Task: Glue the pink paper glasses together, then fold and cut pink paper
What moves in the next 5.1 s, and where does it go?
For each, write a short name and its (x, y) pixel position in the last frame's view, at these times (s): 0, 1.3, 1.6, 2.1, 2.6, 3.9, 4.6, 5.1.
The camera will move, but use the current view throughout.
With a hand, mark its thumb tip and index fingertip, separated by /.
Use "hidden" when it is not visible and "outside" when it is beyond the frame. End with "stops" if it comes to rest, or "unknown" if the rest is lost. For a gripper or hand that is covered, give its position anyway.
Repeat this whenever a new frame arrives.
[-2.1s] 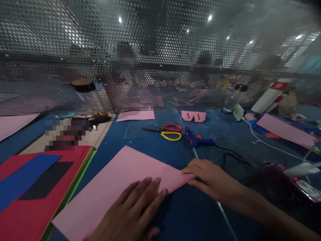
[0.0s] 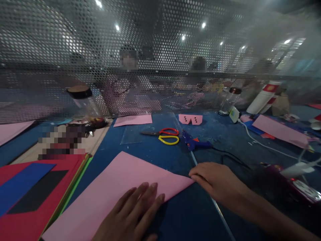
left hand: (155, 228)/(164, 198) (153, 225)/(163, 198) (155, 226)/(164, 198) (155, 229)/(165, 199) (156, 228)/(165, 198) (148, 225)/(164, 202) stops
right hand: (194, 174)/(191, 180) (193, 175)/(195, 180) (193, 177)/(196, 181) (194, 178)/(198, 182) (189, 182)/(184, 180) (179, 212)/(164, 202) (178, 213)/(166, 204) (179, 210)/(165, 204)

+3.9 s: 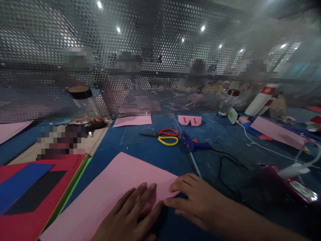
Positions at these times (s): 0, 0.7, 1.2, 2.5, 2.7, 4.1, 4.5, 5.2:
right hand: (178, 212)/(163, 202) (177, 213)/(165, 204) (178, 210)/(164, 204) (184, 192)/(187, 196) (181, 190)/(184, 191) (197, 186)/(180, 183) (185, 198)/(176, 201) (186, 198)/(175, 201)

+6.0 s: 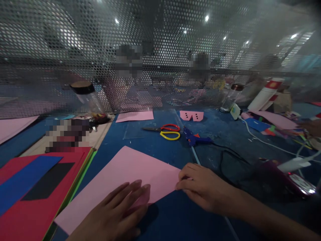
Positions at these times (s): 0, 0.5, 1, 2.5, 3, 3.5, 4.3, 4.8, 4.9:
large folded pink paper sheet: (124, 182) (124, 182) (124, 183) (123, 189) (123, 189) (124, 187) (123, 183) stops
left hand: (139, 223)/(152, 201) (131, 233)/(143, 209) (122, 237)/(135, 213) outside/(109, 227) unknown
right hand: (186, 189)/(176, 191) (186, 191)/(176, 192) (186, 190)/(177, 191) (187, 190)/(177, 194) (187, 191)/(177, 194) (183, 190)/(177, 194) (170, 189)/(172, 187) (175, 189)/(173, 187) (177, 188)/(174, 187)

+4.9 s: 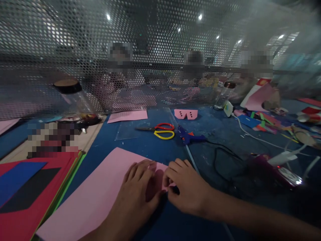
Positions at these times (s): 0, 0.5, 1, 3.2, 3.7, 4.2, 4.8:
left hand: (158, 185)/(159, 169) (155, 187)/(157, 182) (150, 190)/(155, 182) (135, 205)/(157, 201) unknown
right hand: (171, 188)/(168, 187) (180, 185)/(173, 183) (185, 181)/(176, 182) (195, 174)/(181, 177) (194, 174)/(181, 178) (192, 173)/(181, 178) (192, 172)/(180, 178)

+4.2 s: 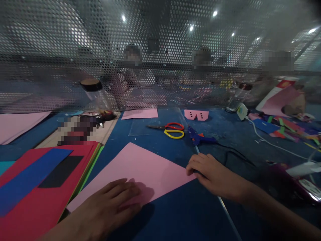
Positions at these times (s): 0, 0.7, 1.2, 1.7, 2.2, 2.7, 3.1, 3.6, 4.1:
large folded pink paper sheet: (130, 178) (130, 180) (130, 180) (129, 182) (129, 184) (128, 185) (128, 185) (128, 181) (127, 181)
right hand: (201, 173)/(190, 177) (201, 173)/(189, 177) (201, 173)/(189, 177) (199, 173)/(189, 177) (199, 173)/(189, 177) (199, 173)/(189, 177) (199, 174)/(189, 177) (170, 190)/(168, 188) (167, 191)/(163, 188)

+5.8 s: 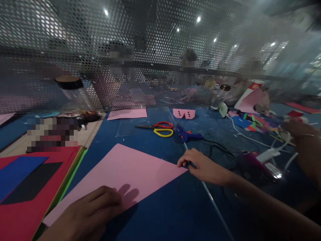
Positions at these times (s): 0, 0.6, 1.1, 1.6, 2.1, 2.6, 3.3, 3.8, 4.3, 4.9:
large folded pink paper sheet: (117, 182) (118, 187) (116, 190) (114, 189) (113, 187) (113, 186) (114, 189) stops
right hand: (195, 167)/(179, 168) (185, 160)/(179, 164) (183, 160)/(178, 165) (184, 157)/(178, 159) (185, 158)/(179, 161) (184, 159)/(178, 162) (185, 160)/(179, 163) stops

